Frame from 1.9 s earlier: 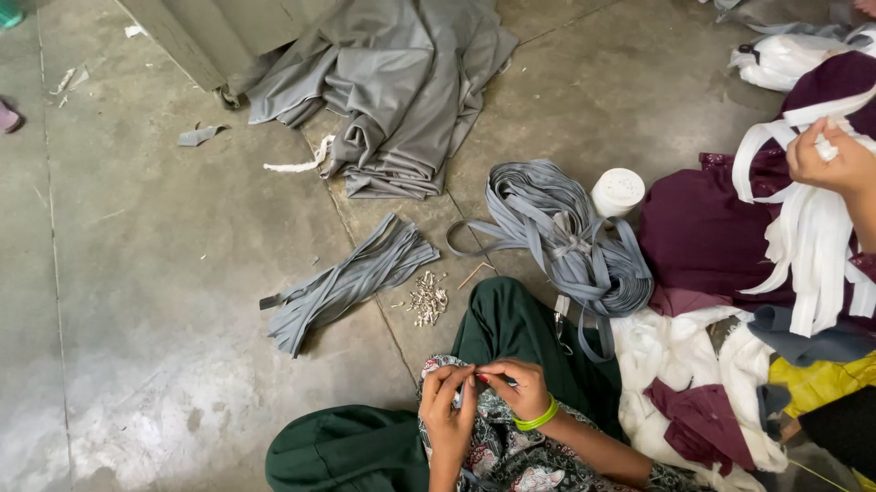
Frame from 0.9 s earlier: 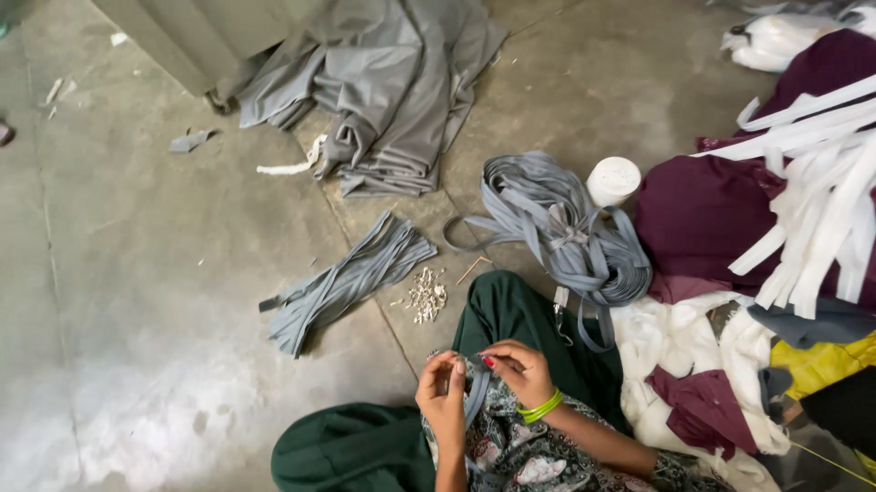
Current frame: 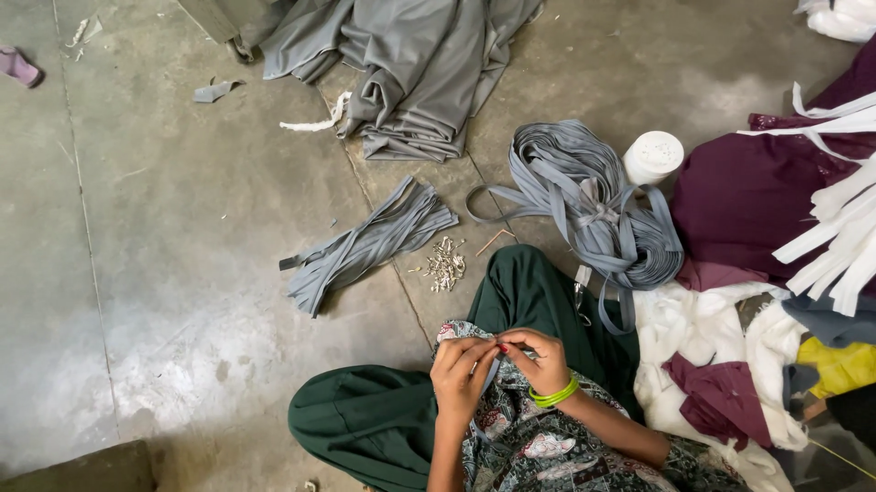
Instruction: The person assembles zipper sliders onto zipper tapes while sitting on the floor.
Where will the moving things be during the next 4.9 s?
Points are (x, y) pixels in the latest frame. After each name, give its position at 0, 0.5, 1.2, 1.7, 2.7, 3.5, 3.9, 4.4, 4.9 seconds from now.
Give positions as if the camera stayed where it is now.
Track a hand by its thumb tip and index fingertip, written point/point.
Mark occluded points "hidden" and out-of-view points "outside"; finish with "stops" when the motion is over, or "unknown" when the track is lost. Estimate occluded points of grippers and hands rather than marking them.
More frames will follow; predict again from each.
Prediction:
small metal zipper slider: (488, 336) (493, 340) (501, 354) (504, 356) (501, 357) (505, 355) (504, 361) (508, 361) hidden
left hand: (494, 349)/(489, 339) (494, 344)/(491, 342) (500, 356)/(492, 356) (502, 359)/(495, 358) (500, 361)/(497, 361) (500, 361)/(499, 359) (503, 365)/(503, 365) (508, 367)/(499, 354) (525, 394)/(525, 399)
right hand: (505, 345)/(503, 339) (512, 339)/(503, 333) (511, 342)/(504, 343) (516, 345)/(508, 343) (516, 350)/(512, 348) (519, 351)/(516, 352) (515, 359)/(519, 358) (512, 360)/(516, 371) (515, 371)/(531, 378)

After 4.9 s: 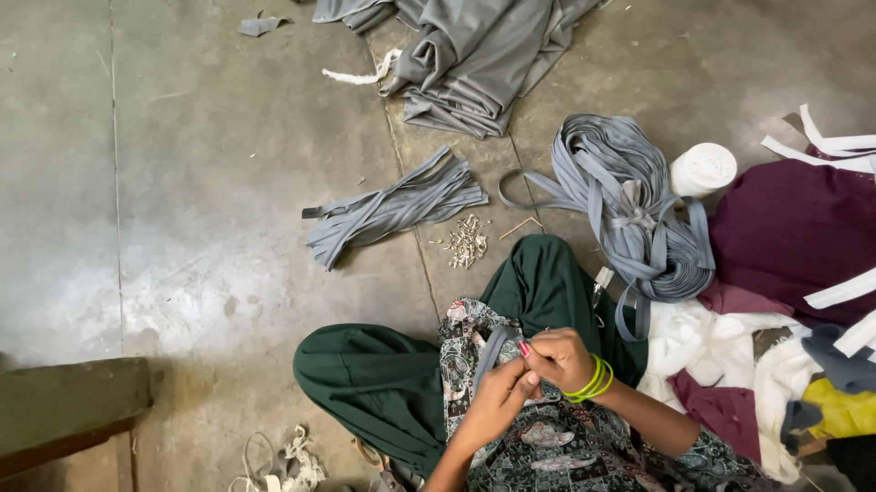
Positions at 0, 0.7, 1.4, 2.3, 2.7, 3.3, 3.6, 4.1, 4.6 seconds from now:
grey zipper tape: (494, 343) (528, 357) (520, 348) (538, 354) (524, 354) (553, 333) (520, 345) (525, 347) (531, 344)
left hand: (535, 374)/(533, 379) (532, 399)/(528, 416) (518, 362)/(521, 382) (527, 368)/(523, 382) (516, 378)/(514, 391) (516, 386)/(514, 394) (516, 361)/(517, 377) (527, 369)/(518, 381) (530, 359)/(525, 373)
right hand: (527, 351)/(540, 360) (535, 388)/(559, 395) (536, 379)/(526, 354) (550, 369)/(551, 363) (546, 381)/(551, 377) (543, 397)/(548, 393) (539, 361)/(540, 357) (539, 369)/(541, 359) (567, 339)/(559, 331)

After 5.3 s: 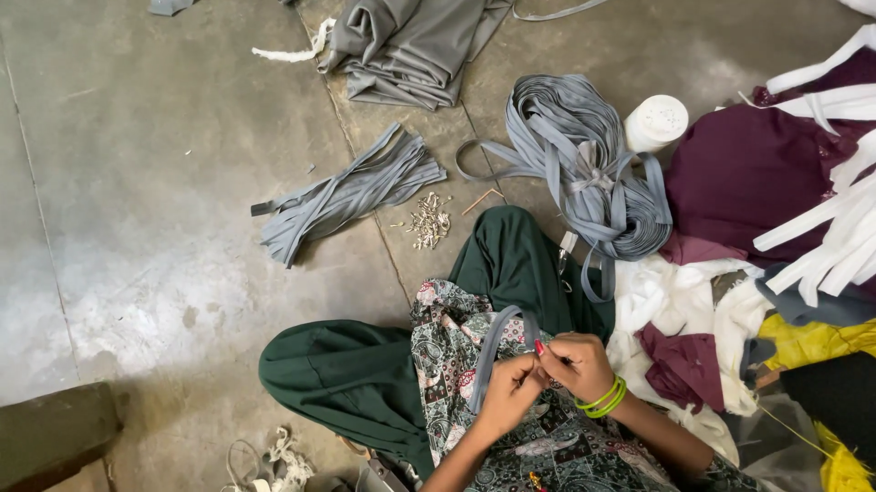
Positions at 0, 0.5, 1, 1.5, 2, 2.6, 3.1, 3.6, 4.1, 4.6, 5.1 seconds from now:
grey zipper tape: (504, 318) (500, 317) (498, 324) (502, 331) (503, 328) (494, 327) (514, 294) (511, 315) (510, 333) stops
small metal zipper slider: hidden hidden hidden (512, 405) hidden hidden (416, 363) (471, 343) (490, 348) stops
left hand: (540, 374)/(545, 379) (531, 383)/(527, 392) (529, 390)/(530, 396) (524, 407)/(508, 414) (504, 358)/(502, 371) (496, 360)/(495, 367) (404, 372)/(406, 379) (413, 393)/(415, 384) (381, 274)/(380, 263) (371, 241)/(366, 225) (363, 237)/(360, 229)
right hand: (542, 347)/(554, 358) (530, 360)/(540, 374) (527, 371)/(541, 377) (520, 391)/(543, 395) (511, 334)/(519, 351) (511, 351)/(518, 354) (604, 237)/(604, 239) (593, 252)/(600, 252) (541, 269)/(530, 271) (534, 271)/(525, 279) (533, 267)/(523, 274)

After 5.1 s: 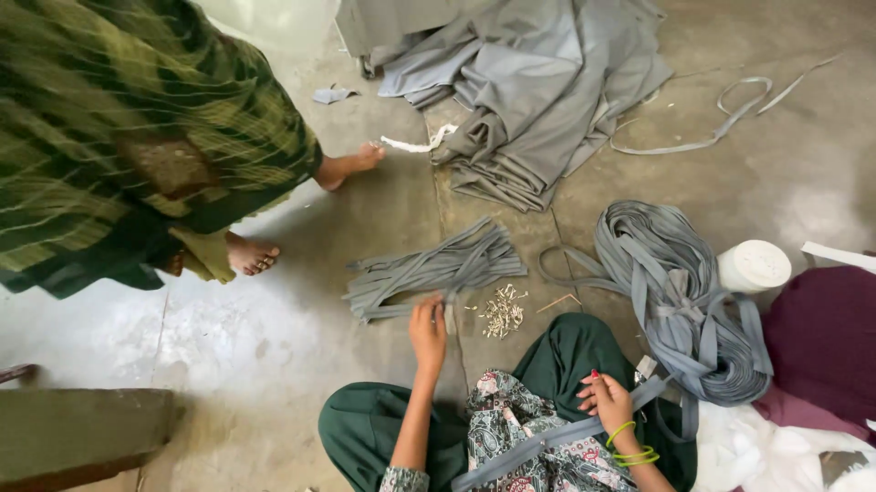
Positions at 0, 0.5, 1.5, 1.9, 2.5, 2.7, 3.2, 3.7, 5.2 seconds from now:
grey zipper tape: (454, 284) (507, 356) (520, 407) (470, 422) (471, 415) (466, 413) (498, 408) (502, 400) (482, 429)
left hand: (439, 307)/(438, 298) (509, 401)/(514, 392) (509, 400)/(514, 389) (543, 386)/(543, 379) (539, 378)/(537, 373) (531, 373)/(532, 371) (518, 336)/(517, 333) (522, 312)/(520, 309) (502, 455)/(502, 445)
right hand: (597, 375)/(585, 380) (525, 354)/(509, 354) (551, 378)/(544, 370) (542, 387)/(541, 375) (546, 384)/(540, 375) (543, 383)/(537, 372) (541, 377)/(542, 373) (545, 377)/(538, 374) (520, 452)/(518, 443)

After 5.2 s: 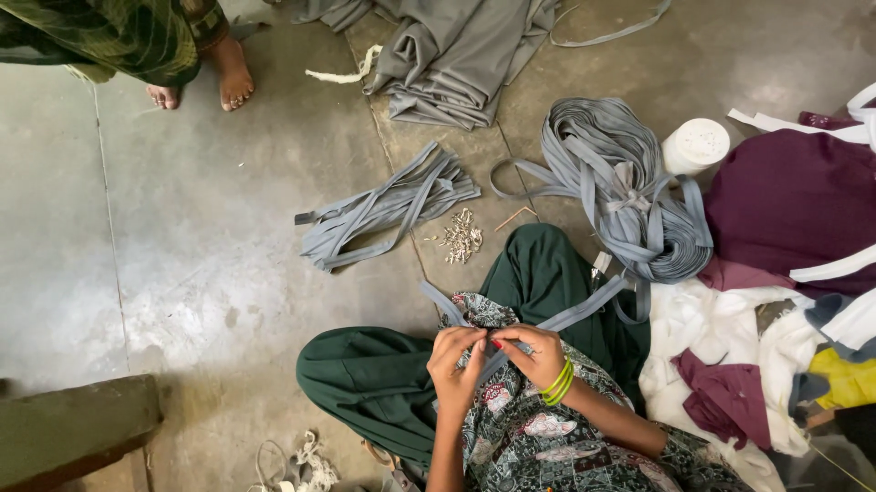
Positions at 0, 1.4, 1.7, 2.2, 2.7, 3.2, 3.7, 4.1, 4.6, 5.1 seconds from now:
grey zipper tape: (463, 325) (464, 305) (463, 305) (460, 305) (464, 306) (468, 313) (487, 328) (515, 371) (549, 337) (534, 337)
small metal zipper slider: (489, 336) (506, 330) (508, 335) (508, 337) (508, 333) (511, 338) (507, 347) (504, 355) (500, 364) (522, 344)
left hand: (483, 342)/(480, 332) (500, 337)/(498, 332) (506, 345)/(497, 342) (507, 348)/(500, 345) (505, 343)/(500, 339) (516, 355)/(514, 323) (525, 387)/(525, 387) (504, 392)/(507, 400) (476, 410)/(475, 403) (459, 394)/(456, 385)
right hand: (502, 340)/(499, 333) (520, 332)/(511, 325) (522, 335)/(513, 333) (521, 337)/(512, 332) (526, 332)/(515, 333) (521, 343)/(536, 366) (525, 372)/(544, 376) (579, 410)/(598, 422) (642, 288)/(651, 304) (621, 277)/(628, 289)

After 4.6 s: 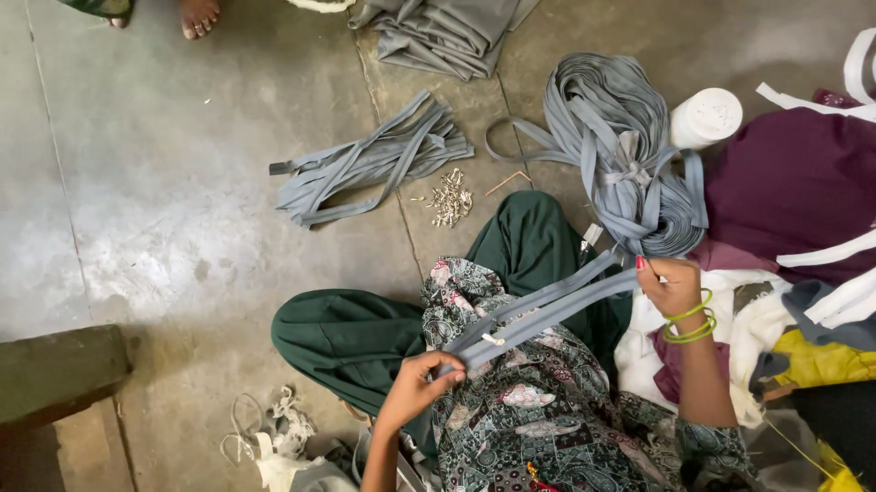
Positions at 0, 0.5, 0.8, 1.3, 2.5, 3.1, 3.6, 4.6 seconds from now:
grey zipper tape: (547, 316) (528, 310) (512, 329) stops
grey zipper tape: (397, 169) (397, 169) (397, 169) (409, 176) (464, 297) (425, 316) (485, 305) (469, 253)
small metal zipper slider: (493, 339) (513, 315) (522, 320) (522, 320) (522, 320) (522, 320) (522, 320) hidden
left hand: (462, 378)/(462, 370) (444, 359)/(442, 350) (411, 250)/(405, 230) (420, 225)/(418, 212) (479, 295)/(481, 278) (291, 323)/(289, 319) (366, 310)/(362, 306) (484, 290)/(481, 286)
right hand: (640, 262)/(646, 278) (615, 247)/(621, 259) (591, 263)/(601, 260) (541, 269)/(533, 258) (496, 284)/(489, 273) (528, 288)/(523, 283) (557, 257)/(555, 248) (503, 293)/(496, 282)

